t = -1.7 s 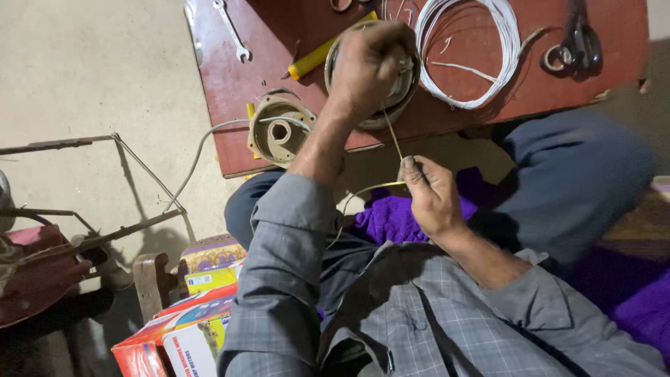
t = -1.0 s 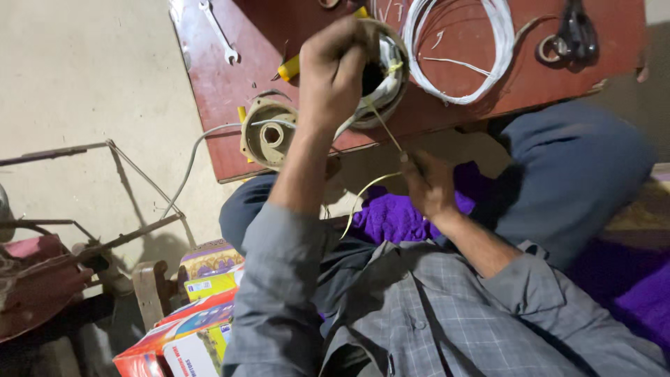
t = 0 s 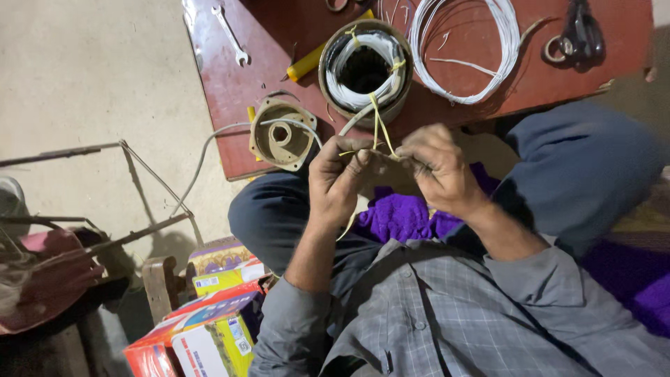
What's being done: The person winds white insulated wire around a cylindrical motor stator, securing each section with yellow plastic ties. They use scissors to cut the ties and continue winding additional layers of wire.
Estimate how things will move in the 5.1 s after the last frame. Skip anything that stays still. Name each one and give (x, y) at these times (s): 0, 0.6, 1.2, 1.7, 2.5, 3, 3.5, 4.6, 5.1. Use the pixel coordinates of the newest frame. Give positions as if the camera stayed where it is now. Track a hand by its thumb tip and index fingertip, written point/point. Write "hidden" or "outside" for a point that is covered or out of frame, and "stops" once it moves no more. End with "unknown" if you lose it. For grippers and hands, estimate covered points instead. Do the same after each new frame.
yellow plastic tie strip: (387, 145) (394, 145) (380, 139) (385, 139) (384, 135) (389, 138) (401, 124) (402, 117) (394, 166)
left hand: (365, 155)/(369, 149) (363, 161)/(369, 154) (365, 157)/(371, 148) (365, 138)/(370, 126) (386, 136)/(394, 128) (368, 142)/(372, 147) (321, 68)/(330, 74) (354, 44)/(360, 34) (387, 155)/(389, 130)
right hand: (401, 157)/(399, 151) (408, 121)/(419, 112) (390, 156)/(378, 134) (396, 138)/(385, 151) (398, 138)/(392, 152) (393, 149)/(392, 135) (405, 135)/(413, 130) (413, 126)/(429, 133) (399, 186)/(407, 172)

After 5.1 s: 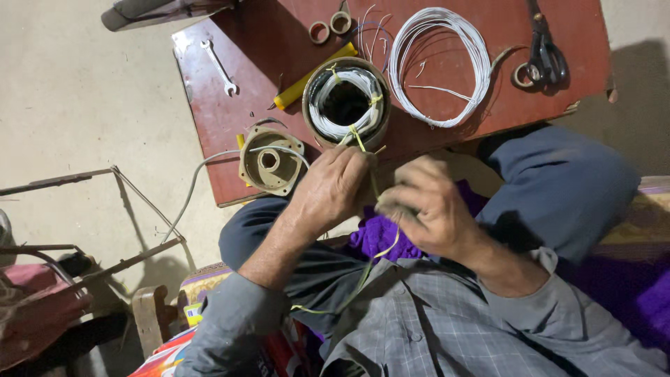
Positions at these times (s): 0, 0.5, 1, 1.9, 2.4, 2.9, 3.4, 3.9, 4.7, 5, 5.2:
yellow plastic tie strip: (377, 194) (343, 192) (344, 193) (358, 183) (344, 178) (338, 145) (339, 147) (332, 145) (302, 178) (318, 166) (329, 154)
black-handled scissors: (544, 47) (544, 47) (544, 47) (544, 47) (544, 47) (544, 47) (544, 47) (544, 47) (541, 37) (539, 31) (539, 31)
left hand: (370, 183)/(370, 160) (333, 176)/(336, 173) (338, 179)/(342, 173) (344, 177)/(342, 168) (340, 168)/(341, 154) (314, 160)/(321, 150) (332, 157)/(341, 154) (346, 156)/(344, 141) (255, 168)/(239, 136) (322, 162)/(305, 136) (332, 154)/(324, 129)
right hand: (381, 212)/(389, 199) (379, 124)/(361, 107) (379, 124)/(369, 109) (371, 153)/(363, 142) (377, 131)/(375, 124) (426, 103)/(419, 111) (413, 101)/(416, 112) (401, 106)/(398, 113) (510, 79)/(532, 49) (515, 70)/(534, 54) (521, 73)/(546, 41)

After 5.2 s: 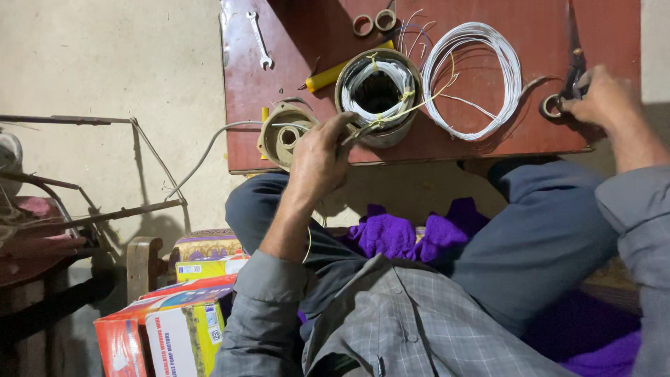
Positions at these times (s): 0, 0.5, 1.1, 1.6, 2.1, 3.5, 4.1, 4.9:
motor stator with white windings: (378, 96) (378, 96) (378, 96) (378, 96) (378, 96) (366, 89) (370, 88) (376, 88)
yellow plastic tie strip: (351, 138) (327, 161) (411, 86) (407, 105) (303, 212) (367, 142) (356, 133) (299, 151)
black-handled scissors: (576, 65) (585, 81) (466, 120) (454, 119) (566, 64) (568, 91) stops
left hand: (354, 139)/(352, 113) (416, 119)/(410, 108) (387, 104)/(392, 98) (398, 98)/(405, 97) (348, 148)/(337, 146) (368, 122)/(344, 71) (355, 91)/(345, 81) (357, 92)/(351, 89)
right hand: (549, 102)/(580, 76) (552, 101)/(569, 109) (485, 164)/(506, 115) (483, 149)/(487, 120) (536, 100)/(575, 93) (405, 89)/(408, 69) (401, 85)/(403, 72) (391, 83)/(400, 66)

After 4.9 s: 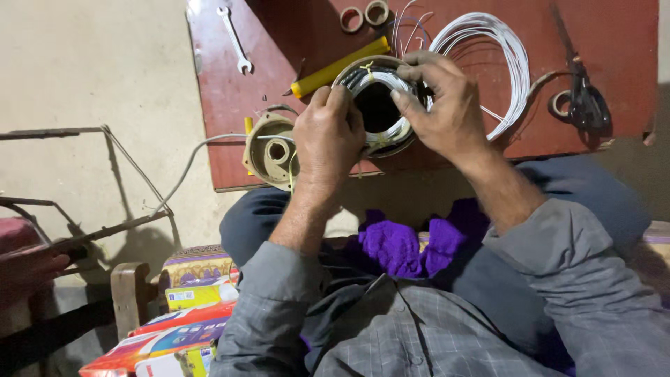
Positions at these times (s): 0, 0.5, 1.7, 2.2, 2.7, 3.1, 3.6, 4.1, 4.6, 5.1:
motor stator with white windings: (378, 107) (372, 103) (361, 107) (352, 103) (356, 104) (355, 102) (356, 108) (365, 108) (359, 106) (367, 104)
yellow plastic tie strip: (292, 178) (281, 223) (309, 168) (353, 199) (360, 188) (358, 186) (362, 190) (368, 190) (334, 179) (347, 178)
left hand: (353, 106)/(346, 104) (353, 151)/(355, 115) (301, 119)/(296, 117) (352, 147)/(353, 123) (361, 149)/(367, 126) (361, 149)/(369, 125) (362, 149)/(368, 127) (360, 143)/(371, 124) (319, 139)/(322, 107) (341, 142)/(344, 112)
right hand: (393, 96)/(402, 75) (404, 158)/(389, 121) (419, 111)/(425, 93) (412, 160)/(400, 143) (415, 156)/(389, 141) (432, 160)/(411, 146) (395, 174)/(406, 144) (400, 182)/(404, 151) (424, 165)/(426, 151) (417, 115)/(419, 102)

